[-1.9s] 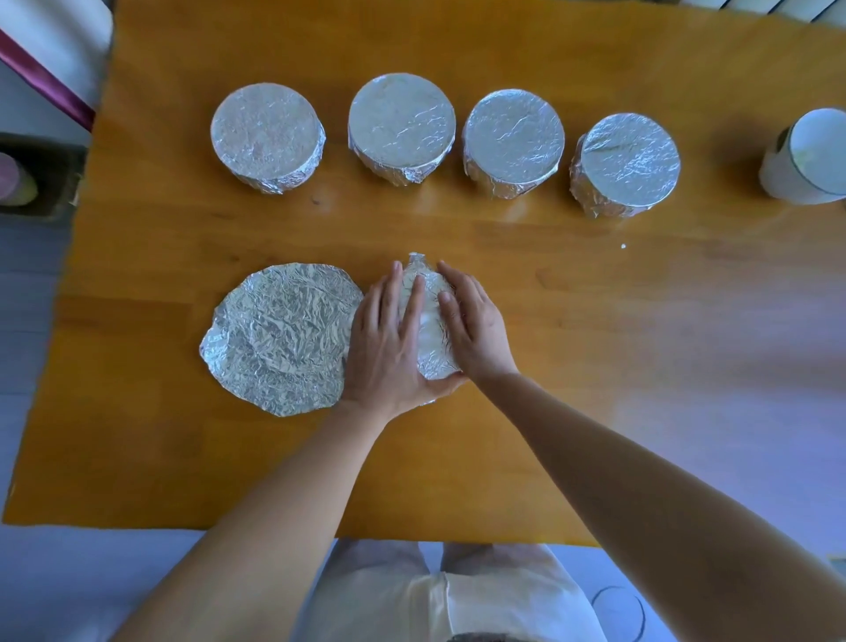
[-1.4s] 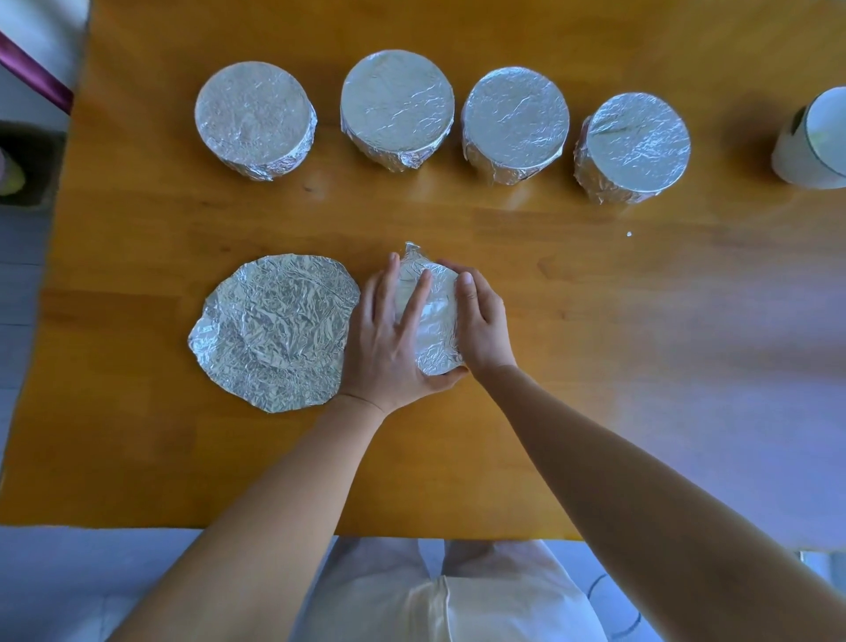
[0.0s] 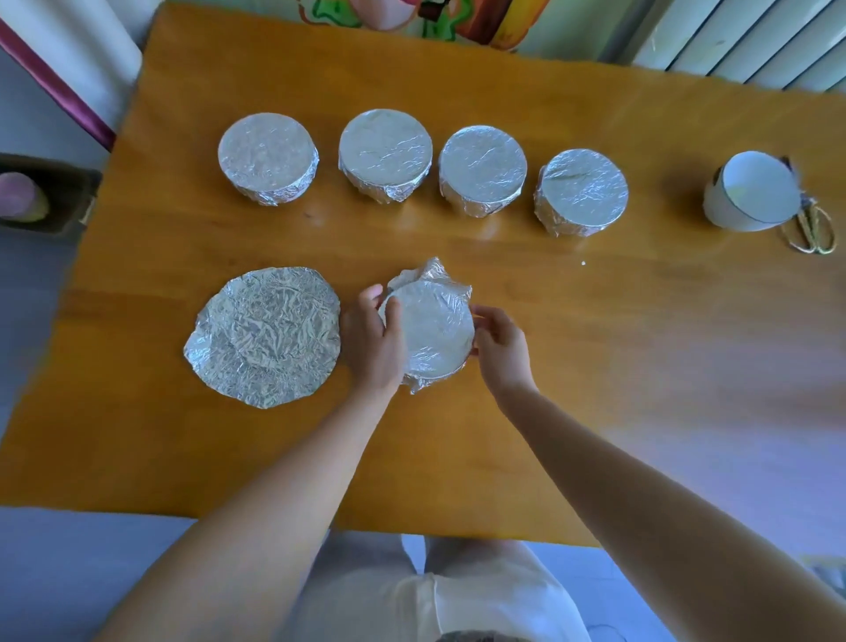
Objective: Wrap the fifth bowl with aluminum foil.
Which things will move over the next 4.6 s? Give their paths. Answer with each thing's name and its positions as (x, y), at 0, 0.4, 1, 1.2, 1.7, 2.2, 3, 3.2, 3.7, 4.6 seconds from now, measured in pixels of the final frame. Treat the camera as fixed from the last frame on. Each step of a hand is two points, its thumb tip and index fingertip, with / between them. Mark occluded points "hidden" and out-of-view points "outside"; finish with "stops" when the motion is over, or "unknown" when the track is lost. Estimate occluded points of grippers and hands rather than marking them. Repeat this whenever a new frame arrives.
left hand: (391, 293)/(383, 286) (411, 309)/(394, 284) (398, 319)/(395, 297) (399, 319)/(394, 297) (385, 299)/(388, 280) (372, 298)/(385, 325) (382, 310)/(381, 289) (384, 316)/(388, 297) (393, 320)/(381, 298) (460, 377)/(443, 288)
right hand: (479, 335)/(466, 314) (475, 299)/(470, 270) (468, 304)/(447, 296) (468, 303)/(447, 295) (498, 310)/(501, 282) (480, 367)/(489, 350) (475, 309)/(472, 287) (476, 313)/(462, 295) (474, 313)/(454, 299) (499, 347)/(491, 327)

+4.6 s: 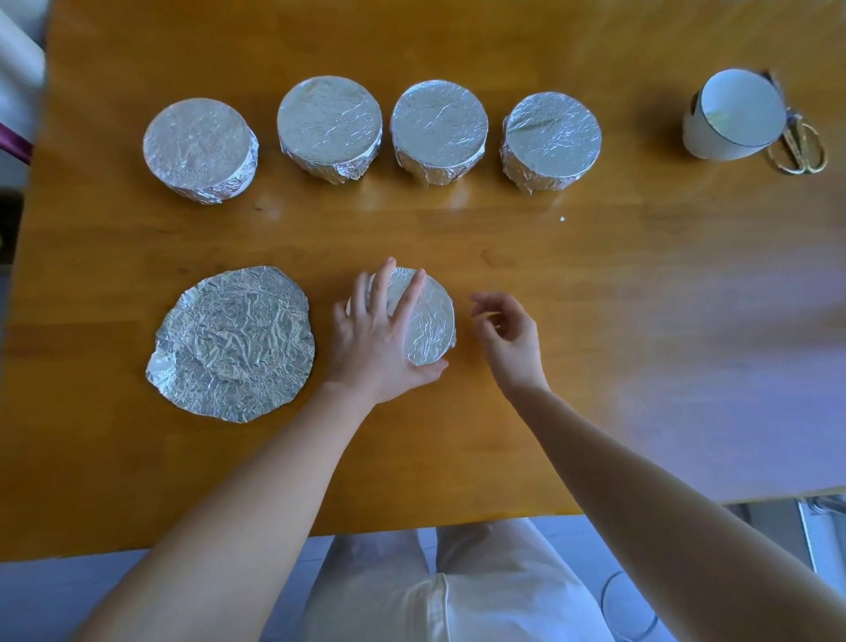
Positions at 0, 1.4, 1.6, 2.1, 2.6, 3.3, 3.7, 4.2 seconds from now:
foil-covered bowl: (404, 318) (403, 317) (402, 317) (401, 317) (394, 313) (392, 324) stops
left hand: (445, 360)/(413, 267) (443, 357)/(410, 268) (442, 357)/(410, 267) (445, 354)/(407, 266) (443, 359)/(375, 264) (449, 358)/(387, 266) (444, 352)/(381, 271) (444, 350)/(381, 273)
right hand: (482, 323)/(471, 302) (455, 331)/(451, 339) (452, 331)/(447, 338) (457, 329)/(448, 336) (439, 306)/(438, 313) (429, 293)/(426, 304) (438, 295)/(422, 317) (438, 345)/(440, 328)

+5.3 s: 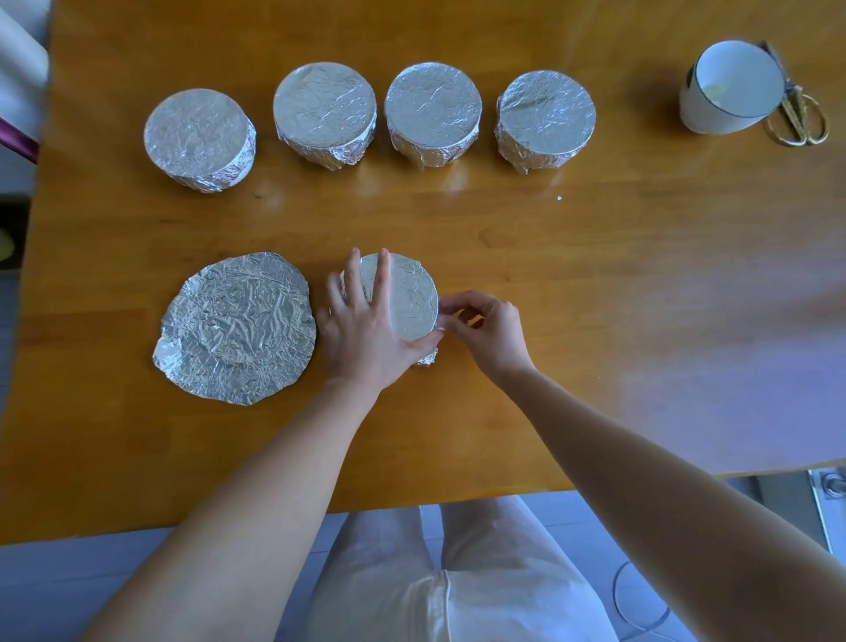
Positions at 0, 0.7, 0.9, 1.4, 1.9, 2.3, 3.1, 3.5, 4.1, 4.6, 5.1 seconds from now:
left hand: (443, 327)/(377, 252) (441, 333)/(378, 252) (441, 332)/(377, 253) (444, 332)/(338, 266) (452, 338)/(400, 251) (440, 336)/(398, 257) (440, 332)/(395, 253) (440, 333)/(395, 254) (441, 330)/(394, 256) (449, 324)/(389, 254) (420, 335)/(316, 285)
right hand: (439, 320)/(439, 308) (442, 314)/(437, 310) (443, 311)/(431, 311) (421, 281)/(418, 292) (429, 274)/(418, 284) (436, 316)/(432, 297) (441, 311)/(436, 306) (440, 311)/(432, 306) (431, 290)/(438, 307) (429, 304)/(435, 312) (408, 275)/(411, 289)

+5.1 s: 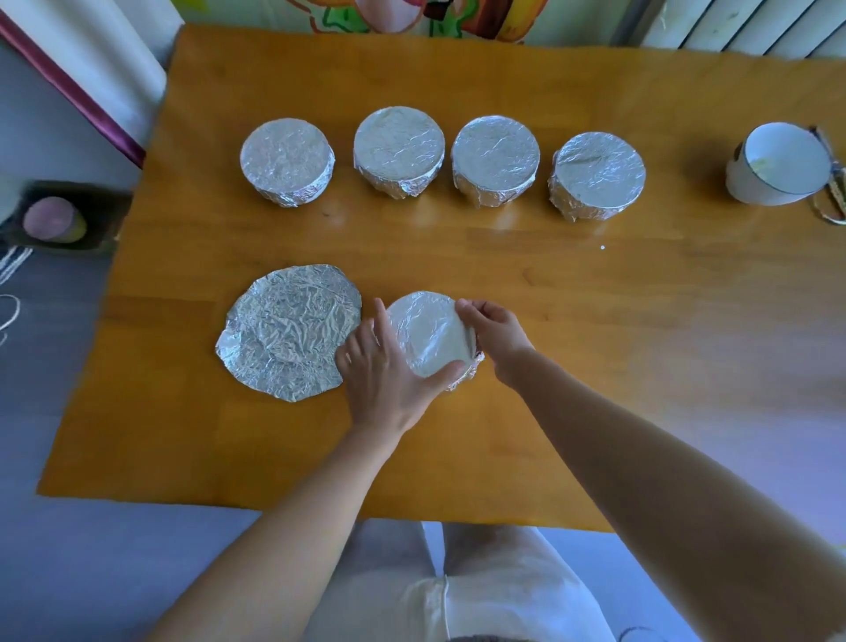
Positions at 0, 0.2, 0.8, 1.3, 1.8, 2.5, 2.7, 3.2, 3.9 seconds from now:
left hand: (463, 358)/(372, 300) (485, 377)/(422, 284) (477, 370)/(440, 291) (473, 370)/(442, 292) (475, 366)/(440, 292) (478, 365)/(438, 291) (480, 366)/(438, 291) (483, 367)/(438, 291) (475, 376)/(397, 305)
right hand: (455, 302)/(456, 314) (452, 299)/(454, 315) (479, 341)/(468, 325) (478, 343)/(468, 337) (470, 332)/(468, 326) (468, 319)/(464, 341) (470, 320)/(463, 344) (466, 328)/(465, 345) (459, 325)/(452, 317)

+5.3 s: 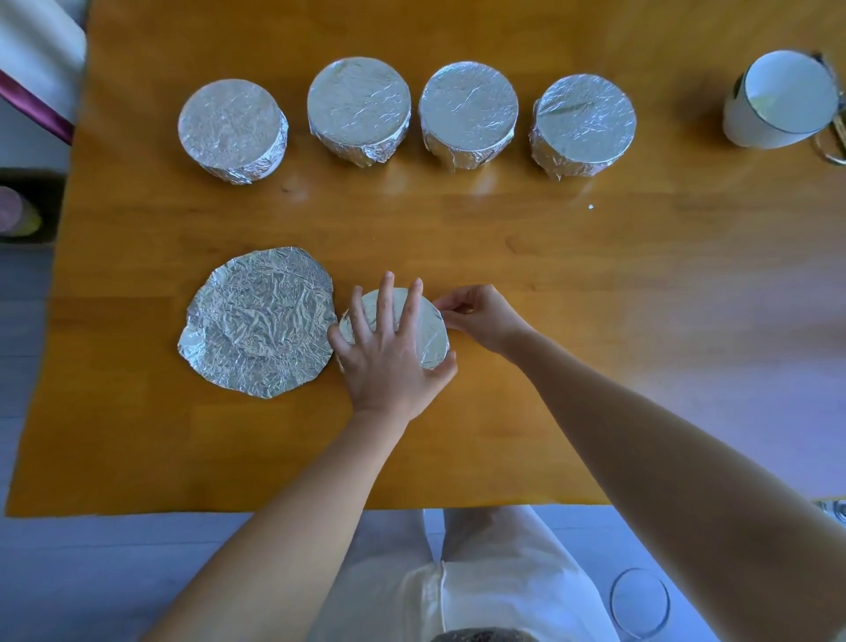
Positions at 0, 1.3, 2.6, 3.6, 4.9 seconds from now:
right hand: (439, 319)/(431, 319) (448, 301)/(432, 317) (436, 322)/(433, 325) (434, 309)/(430, 330) (444, 343)/(443, 337)

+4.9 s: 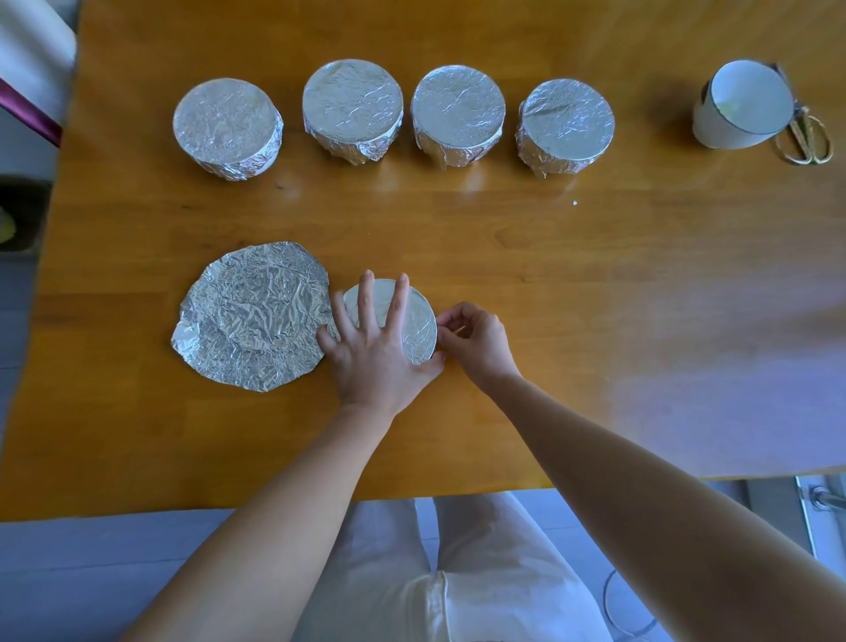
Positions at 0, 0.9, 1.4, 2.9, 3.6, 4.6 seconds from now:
left hand: (442, 350)/(398, 275) (444, 329)/(351, 277) (439, 341)/(388, 274) (434, 342)/(388, 275) (436, 338)/(386, 275) (449, 341)/(366, 262)
right hand: (440, 332)/(439, 326) (415, 286)/(410, 303) (440, 313)/(418, 308) (430, 313)/(424, 311) (433, 312)/(422, 325) (412, 287)/(415, 290)

